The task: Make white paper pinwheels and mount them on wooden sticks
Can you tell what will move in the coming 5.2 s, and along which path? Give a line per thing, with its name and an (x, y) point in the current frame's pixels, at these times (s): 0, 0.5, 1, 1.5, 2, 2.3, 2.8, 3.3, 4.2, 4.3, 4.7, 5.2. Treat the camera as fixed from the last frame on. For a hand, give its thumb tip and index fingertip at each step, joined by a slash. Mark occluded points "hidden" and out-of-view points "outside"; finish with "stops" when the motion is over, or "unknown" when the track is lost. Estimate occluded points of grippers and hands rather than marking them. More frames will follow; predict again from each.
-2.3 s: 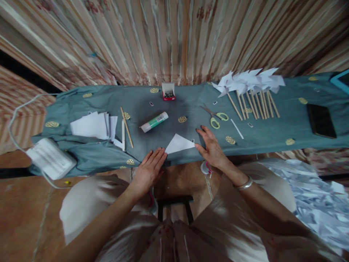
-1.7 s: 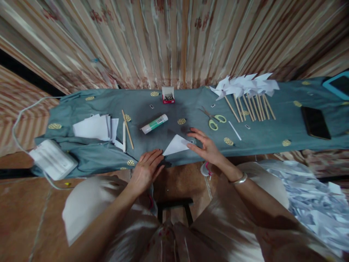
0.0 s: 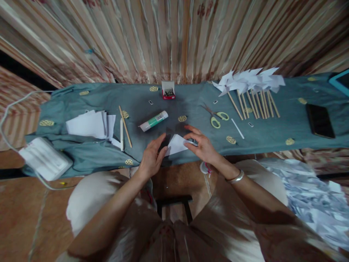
left hand: (166, 147)/(166, 135) (169, 143)/(166, 126) (164, 142)/(164, 133) (159, 142)/(168, 133) (170, 147)/(175, 146) (170, 150)/(174, 150) (172, 146)/(172, 144) (178, 158)/(188, 148) (183, 160)/(186, 146) (183, 160)/(186, 146) (183, 161)/(186, 146) (180, 164)/(180, 146)
right hand: (185, 144)/(182, 142) (192, 143)/(185, 144) (192, 149)/(181, 143) (187, 150)/(181, 150) (191, 150)/(185, 148) (193, 150)/(188, 148) (192, 144)/(191, 145) (192, 142)/(191, 143) (192, 143)/(191, 143) (192, 143)/(190, 143) (192, 144)/(188, 143) (192, 152)/(188, 150)

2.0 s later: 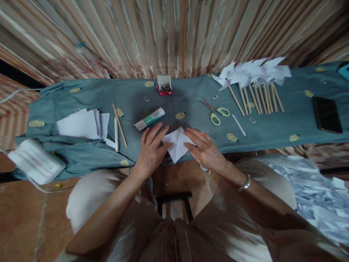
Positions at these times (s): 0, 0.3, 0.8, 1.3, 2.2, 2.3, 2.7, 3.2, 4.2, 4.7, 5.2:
white paper square: (177, 144) (179, 145) (178, 140) (178, 138) (177, 138) (177, 139) (178, 139) (178, 139) (176, 137) (171, 124) (172, 117)
left hand: (167, 147)/(172, 146) (167, 150)/(172, 150) (169, 145)/(169, 143) (175, 158)/(186, 148) (181, 160)/(184, 145) (181, 160)/(184, 145) (182, 161)/(184, 145) (178, 163)/(178, 145) (159, 153)/(156, 139) (161, 124)/(169, 125) (168, 117)/(169, 114)
right hand: (189, 149)/(183, 147) (191, 150)/(186, 147) (190, 143)/(189, 144) (190, 141)/(189, 142) (190, 142)/(189, 142) (190, 142)/(189, 142) (190, 143)/(186, 142) (191, 151)/(186, 149) (188, 142)/(186, 143) (183, 133)/(178, 134) (183, 120)/(180, 120)

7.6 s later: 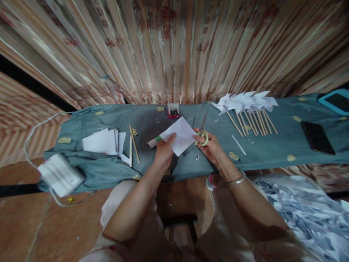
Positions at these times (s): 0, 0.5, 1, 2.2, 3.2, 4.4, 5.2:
white paper square: (180, 135) (183, 140) (187, 141) (182, 132) (175, 137) (178, 131) (189, 127)
green-handled scissors: (201, 132) (203, 135) (206, 134) (199, 137) (191, 140) (194, 135) (205, 131)
left hand: (178, 133)/(175, 131) (181, 140)/(179, 139) (184, 139)/(181, 139) (181, 131)/(178, 131) (169, 149)/(169, 145) (140, 173)/(142, 163) (191, 131)/(187, 129)
right hand: (194, 137)/(195, 131) (193, 138)/(196, 134) (196, 138)/(200, 134) (190, 144)/(194, 144) (181, 148)/(185, 142) (183, 143)/(189, 138) (195, 138)/(198, 135)

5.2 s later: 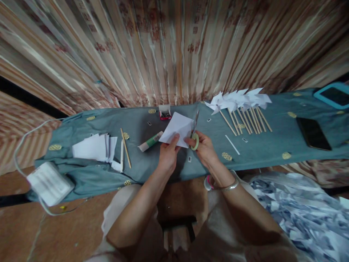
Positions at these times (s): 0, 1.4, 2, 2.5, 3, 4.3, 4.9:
white paper square: (178, 130) (162, 126) (153, 123) (153, 122) (154, 123) (159, 124) (158, 124)
green-handled scissors: (194, 134) (187, 138) (173, 155) stops
left hand: (180, 134)/(177, 132) (160, 126)/(159, 127) (149, 124)/(151, 125) (149, 124)/(151, 124) (151, 123)/(151, 124) (154, 127)/(157, 127) (155, 125)/(156, 127)
right hand: (183, 141)/(188, 137) (184, 142)/(179, 141) (172, 165)/(167, 160) stops

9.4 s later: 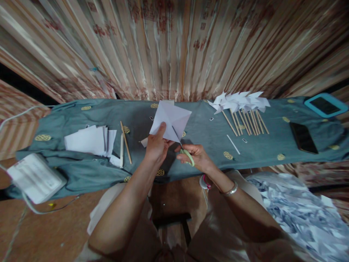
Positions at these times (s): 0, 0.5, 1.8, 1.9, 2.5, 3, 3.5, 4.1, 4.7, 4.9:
white paper square: (170, 121) (170, 121) (182, 136) (186, 142) (189, 141) (192, 136) (195, 133) (196, 132) (193, 133) (190, 134)
green-handled scissors: (182, 148) (182, 149) (209, 129) (209, 128) (207, 129) (213, 126) (216, 124) (217, 123) (212, 124) (209, 124)
left hand: (167, 122)/(167, 124) (167, 122)/(167, 124) (179, 135)/(178, 138) (183, 140)/(182, 145) (187, 146)/(185, 146) (186, 142)/(185, 143) (186, 141)/(184, 144) (186, 142)/(183, 145) (180, 145)/(178, 148) (177, 146)/(177, 148)
right hand: (176, 159)/(176, 153) (176, 158)/(177, 153) (201, 133)/(199, 130) (199, 135)/(199, 129) (195, 137)/(199, 130) (200, 132)/(205, 127) (203, 128)/(207, 124) (204, 127)/(209, 124) (200, 129)/(205, 126) (198, 130)/(204, 127)

